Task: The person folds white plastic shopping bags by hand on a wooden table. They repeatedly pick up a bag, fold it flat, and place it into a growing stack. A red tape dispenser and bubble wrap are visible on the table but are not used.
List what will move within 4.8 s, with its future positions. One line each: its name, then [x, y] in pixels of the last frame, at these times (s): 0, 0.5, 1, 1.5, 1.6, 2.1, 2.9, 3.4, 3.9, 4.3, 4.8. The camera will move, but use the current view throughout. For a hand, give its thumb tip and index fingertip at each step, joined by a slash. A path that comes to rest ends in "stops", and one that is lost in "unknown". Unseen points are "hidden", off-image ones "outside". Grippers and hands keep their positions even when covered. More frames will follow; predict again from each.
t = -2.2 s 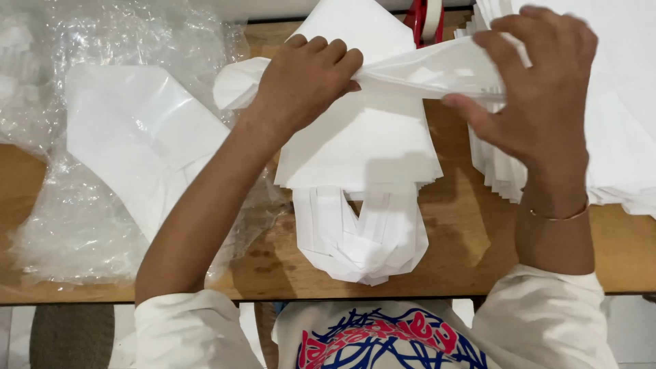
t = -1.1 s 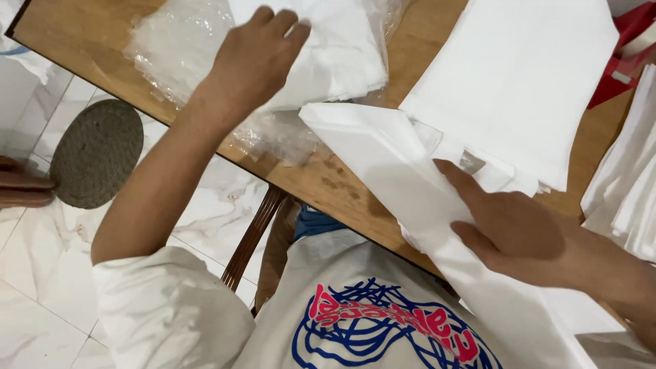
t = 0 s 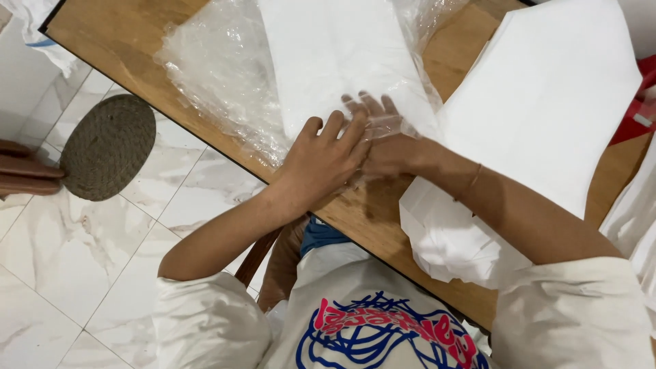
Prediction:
white tote bag: [346, 67] [342, 58] [336, 52] [334, 56] [336, 56] [337, 43] stops
white tote bag: [538, 118] [538, 118] [538, 118] [538, 118] [538, 118] [538, 118] [538, 118] [538, 118] [563, 120] [646, 100] outside
clear plastic packaging bag: [348, 77] [349, 73] [346, 66] [347, 56] stops
left hand: [362, 154]/[362, 136] [358, 160]/[358, 144] [345, 158]/[350, 144] [349, 159]/[339, 147] [348, 157]/[339, 147] [332, 152]/[337, 146] [509, 210]/[531, 166] [522, 136]/[510, 99] [530, 113]/[526, 94] [576, 120]/[620, 51] [636, 20]/outside
right hand: [350, 151]/[344, 112] [352, 144]/[341, 117] [350, 130]/[330, 111] [330, 122]/[329, 97] [329, 123]/[325, 102] [325, 148]/[327, 117] [559, 194]/[557, 167] [595, 189]/[602, 182] [648, 179]/[654, 176] outside outside

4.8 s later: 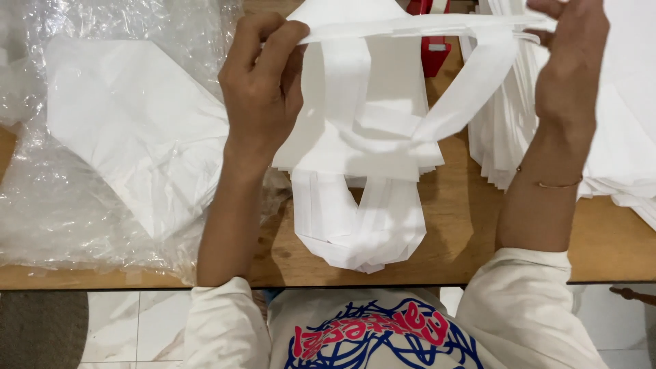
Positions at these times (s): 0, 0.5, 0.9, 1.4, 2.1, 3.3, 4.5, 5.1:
white tote bag: [420, 29] [403, 20] [368, 48] [348, 92] [351, 85] [386, 78] [265, 232] [155, 169]
clear plastic packaging bag: [146, 138] [146, 138] [146, 138] [146, 138] [146, 138] [146, 138] [168, 154] [152, 158]
left hand: [287, 39]/[302, 32] [338, 40]/outside [438, 120]/[464, 112] [385, 139]/[413, 133] [430, 125]/[436, 71] [318, 63]/[339, 71] [136, 199]/[140, 169] [233, 230]/[180, 199]
right hand: [565, 20]/outside [479, 28]/[488, 22] [451, 68]/[458, 55] [451, 60]/[463, 47] [423, 126]/[429, 87] [453, 90]/[450, 87] [260, 233]/[210, 189] [105, 160]/[125, 107]

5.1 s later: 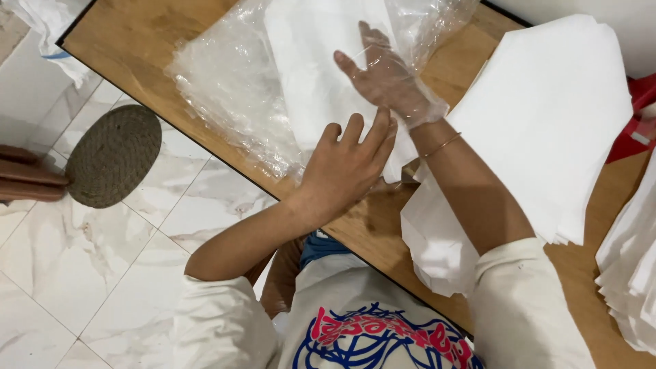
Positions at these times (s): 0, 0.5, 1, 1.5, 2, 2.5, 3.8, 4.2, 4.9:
white tote bag: [338, 87] [348, 77] [353, 69] [346, 64] [340, 64] [348, 62] stops
white tote bag: [538, 123] [538, 123] [538, 123] [538, 123] [538, 123] [538, 123] outside outside [583, 115]
clear plastic packaging bag: [343, 77] [355, 78] [358, 79] [351, 79] stops
left hand: [397, 174]/[389, 120] [384, 179]/[386, 146] [382, 157]/[392, 142] [384, 159]/[389, 148] [385, 167]/[393, 160] [550, 206]/[572, 157] [632, 95]/outside outside [589, 181]/[650, 186]
right hand: [336, 54]/[363, 23] [360, 169]/[354, 134] [357, 144]/[341, 126] [359, 134]/[353, 115] [370, 142]/[354, 121] [546, 178]/[546, 155] outside outside outside

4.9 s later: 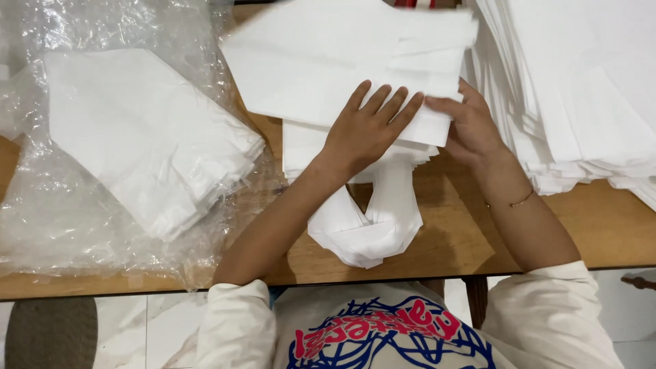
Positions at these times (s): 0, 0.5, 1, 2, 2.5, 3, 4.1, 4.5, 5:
white tote bag: [348, 67] [334, 83] [332, 82] [347, 60] [326, 167] [278, 238] [150, 160] [151, 157] [142, 152]
clear plastic packaging bag: [159, 149] [159, 149] [159, 149] [159, 149] [159, 149] [163, 164] [161, 159] [156, 162] [150, 160]
left hand: [384, 118]/[419, 97] [395, 142]/[404, 87] [410, 113]/[403, 87] [329, 69]/[341, 67] [181, 228]/[194, 212] [140, 201]/[149, 160] [197, 222]/[194, 200] [206, 223]/[204, 205] [212, 224]/[214, 210]
right hand: [427, 91]/[424, 69] [428, 65]/[433, 38] [427, 107]/[424, 92] [378, 72]/[377, 63] [350, 168]/[322, 120] [290, 240]/[252, 195] [246, 225]/[206, 199] [199, 202]/[170, 177] [198, 180]/[163, 177]

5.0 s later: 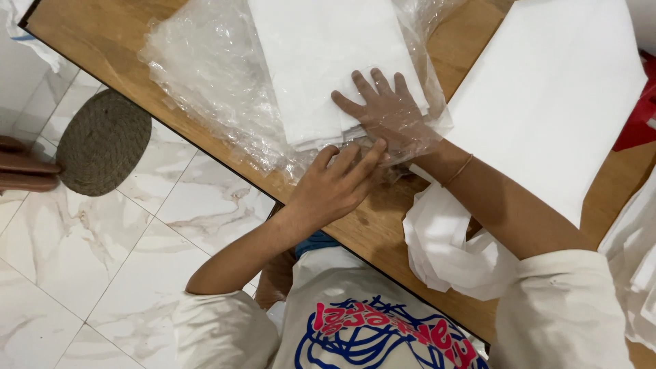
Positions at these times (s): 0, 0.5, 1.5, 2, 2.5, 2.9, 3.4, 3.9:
white tote bag: [333, 56] [345, 47] stops
white tote bag: [548, 108] [548, 108] [572, 134] outside outside outside outside [591, 124]
clear plastic packaging bag: [343, 70] [357, 63] stops
left hand: [371, 168]/[386, 158] [432, 215]/[449, 206] [510, 139]/[503, 105] [534, 183]/[587, 127] [553, 97]/[643, 92] [651, 108]/outside outside [590, 189]/[624, 192]
right hand: [350, 111]/[334, 92] [408, 202]/[395, 172] [608, 211]/[614, 199] outside outside outside outside outside

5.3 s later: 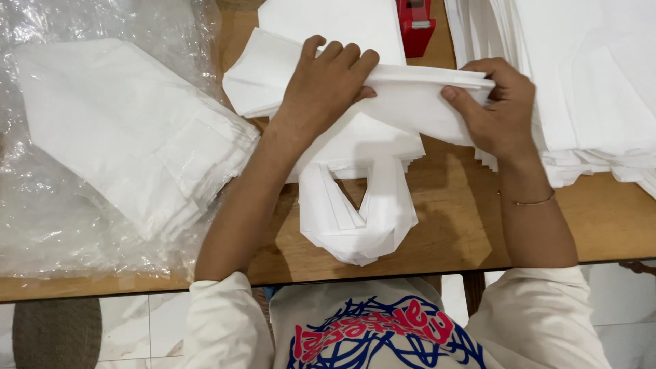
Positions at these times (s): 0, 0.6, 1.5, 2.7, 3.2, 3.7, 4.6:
white tote bag: [369, 87] [386, 82] [354, 138] [124, 160] [146, 156] [128, 152] [123, 150]
clear plastic packaging bag: [141, 144] [141, 144] [141, 144] [114, 168] [136, 161] [121, 165] [113, 165]
left hand: [371, 90]/[362, 64] [337, 66]/[354, 79] [265, 225]/[241, 200] [168, 199]/[164, 171] [214, 214]/[205, 202] [208, 225]/[207, 212] [208, 239]/[209, 225]
right hand: [446, 88]/[461, 75] [433, 80]/[438, 68] [375, 128]/[358, 96] [99, 154]/[125, 148] [207, 163]/[174, 151] [200, 202]/[163, 189] [214, 204]/[174, 178]

